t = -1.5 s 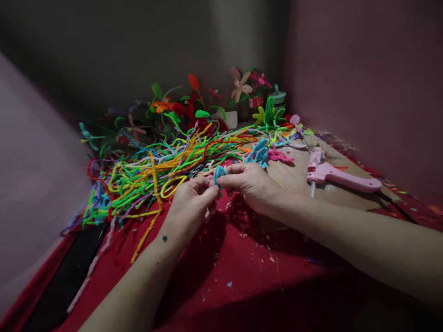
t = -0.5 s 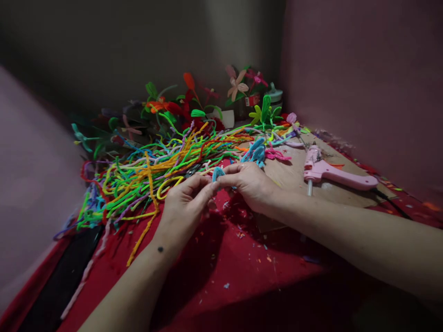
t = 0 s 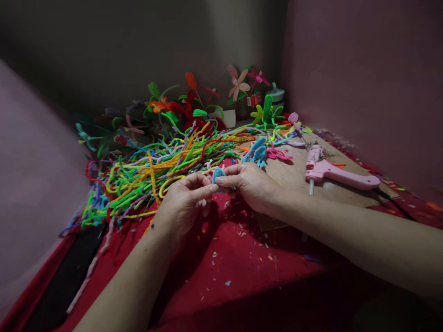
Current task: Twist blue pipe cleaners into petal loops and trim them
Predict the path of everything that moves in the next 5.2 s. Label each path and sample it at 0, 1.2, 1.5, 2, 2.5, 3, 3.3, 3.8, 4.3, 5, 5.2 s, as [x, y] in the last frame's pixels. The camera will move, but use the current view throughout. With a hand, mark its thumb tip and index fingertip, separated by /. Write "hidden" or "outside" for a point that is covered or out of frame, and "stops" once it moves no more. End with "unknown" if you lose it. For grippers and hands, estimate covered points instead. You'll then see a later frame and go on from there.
blue pipe cleaner petal: [218, 174] [219, 174] [220, 173] [217, 177] [211, 167] [212, 169] [213, 169] [214, 173] [215, 172] [213, 168] [213, 167]
left hand: [221, 187]/[212, 188] [227, 192]/[223, 190] [228, 190]/[223, 187] [225, 196]/[222, 194] [212, 182]/[210, 183] [212, 181]/[210, 182] [216, 183]/[214, 184] [217, 185]/[216, 182] [216, 183]/[215, 183] [217, 181]/[213, 188] [217, 181]/[213, 188]
right hand: [209, 182]/[220, 185] [216, 170]/[226, 177] [216, 169]/[227, 174] [211, 174]/[221, 180] [212, 178]/[217, 185] [212, 183]/[220, 183] [215, 176]/[221, 174] [223, 178]/[220, 185] [215, 183]/[222, 185] [211, 174]/[215, 180] [210, 179]/[214, 183]

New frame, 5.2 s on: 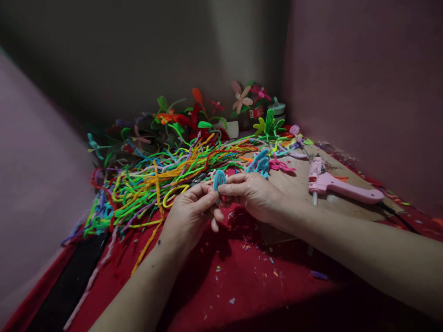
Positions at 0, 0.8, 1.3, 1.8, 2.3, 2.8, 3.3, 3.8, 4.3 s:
blue pipe cleaner petal: [219, 179] [217, 201] [218, 201] [217, 200] [216, 198] [214, 198] [218, 201] stops
left hand: [223, 193]/[219, 199] [219, 195]/[219, 192] [217, 197]/[218, 198] [219, 192]/[210, 201] [222, 197]/[220, 199] [220, 195]/[215, 203] [220, 195]/[216, 207] [221, 194]/[213, 208] [222, 196]/[218, 205]
right hand: [217, 191]/[221, 195] [216, 204]/[220, 212] [219, 206]/[223, 213] [221, 202]/[228, 213] [220, 203]/[228, 214] [223, 203]/[229, 215] [226, 203]/[225, 213] [224, 200]/[223, 209] [223, 207]/[219, 212]

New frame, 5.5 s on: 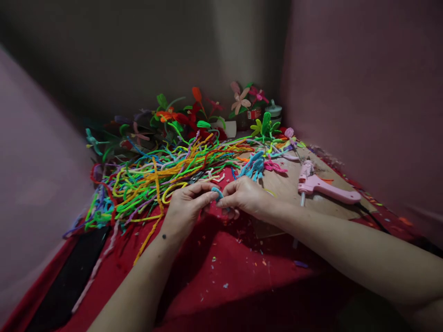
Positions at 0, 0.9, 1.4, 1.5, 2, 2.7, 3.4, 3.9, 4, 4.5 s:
blue pipe cleaner petal: [217, 193] [214, 193] [221, 180] [222, 181] [222, 181] [221, 181] [218, 183] [220, 187] stops
left hand: [219, 193]/[219, 193] [216, 192]/[215, 197] [220, 192]/[217, 193] [223, 193]/[220, 193] [225, 196]/[222, 195] [220, 192]/[220, 191] [216, 192]/[214, 191] [221, 192]/[216, 200] [221, 193]/[217, 203] [221, 196]/[215, 205]
right hand: [215, 205]/[221, 208] [213, 204]/[218, 209] [216, 190]/[223, 192] [217, 192]/[222, 190] [218, 193]/[221, 189] [218, 189]/[219, 191] [215, 191]/[216, 191] [219, 182]/[225, 195] [220, 182]/[226, 195] [218, 183]/[231, 195]

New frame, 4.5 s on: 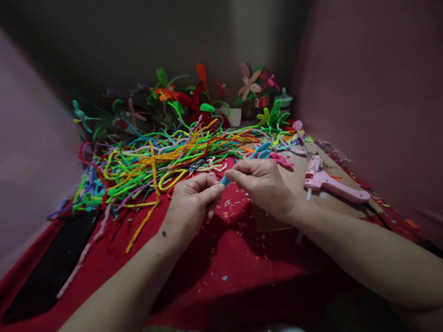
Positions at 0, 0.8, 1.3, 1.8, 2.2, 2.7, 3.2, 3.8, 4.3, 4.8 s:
blue pipe cleaner petal: [226, 179] [228, 172] [228, 172] [229, 172] [230, 171] [226, 173] [224, 175] [220, 172] stops
left hand: [226, 186]/[218, 195] [226, 181]/[223, 188] [225, 180]/[222, 184] [225, 181]/[225, 185] [229, 186]/[228, 191] [220, 188]/[222, 197] [221, 187]/[222, 195] [223, 184]/[219, 189] [222, 187]/[220, 191] [225, 187]/[220, 194]
right hand: [224, 171]/[237, 185] [222, 172]/[227, 181] [222, 176]/[226, 184] [224, 177]/[230, 184] [225, 176]/[225, 184] [222, 175]/[227, 185] [226, 166]/[231, 182] [222, 178]/[220, 176] [222, 180]/[223, 180] [221, 180]/[223, 184]

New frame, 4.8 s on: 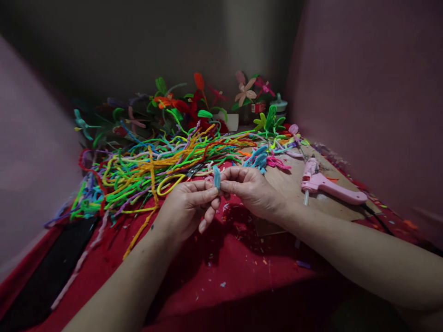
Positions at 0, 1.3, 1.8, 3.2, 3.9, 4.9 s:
blue pipe cleaner petal: [217, 177] [226, 177] [227, 161] [249, 144] [253, 148] [252, 153]
left hand: [222, 191]/[217, 198] [224, 189]/[224, 195] [229, 173]/[223, 172] [248, 156]/[242, 163] [250, 159]/[246, 162] [191, 187]/[196, 191]
right hand: [217, 185]/[220, 188] [220, 182]/[226, 190] [212, 200]/[218, 205] [210, 205]/[215, 208] [208, 209]/[217, 213] [241, 153]/[243, 158]

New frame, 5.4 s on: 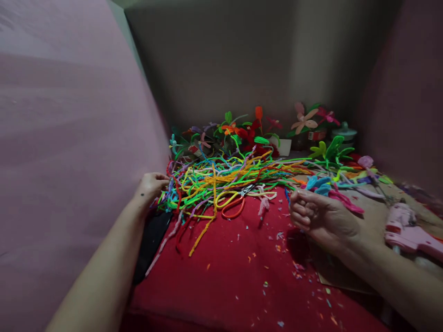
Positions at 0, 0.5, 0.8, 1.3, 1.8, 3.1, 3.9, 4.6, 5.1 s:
bunch of multicolored pipe cleaners: [221, 180] [221, 180] [221, 180] [224, 176] [223, 177] [226, 179] [226, 179] [231, 173] [232, 168]
left hand: [172, 181]/[170, 181] [199, 165]/[201, 162] [202, 173]/[204, 167] [211, 194]/[216, 196] [213, 198]/[217, 192] [179, 181]/[180, 180] [166, 190]/[167, 192] [239, 178]/[237, 169] [228, 164]/[225, 166]
right hand: [297, 194]/[297, 199] [295, 196]/[293, 203] [293, 198]/[291, 204] [291, 200]/[289, 206] stops

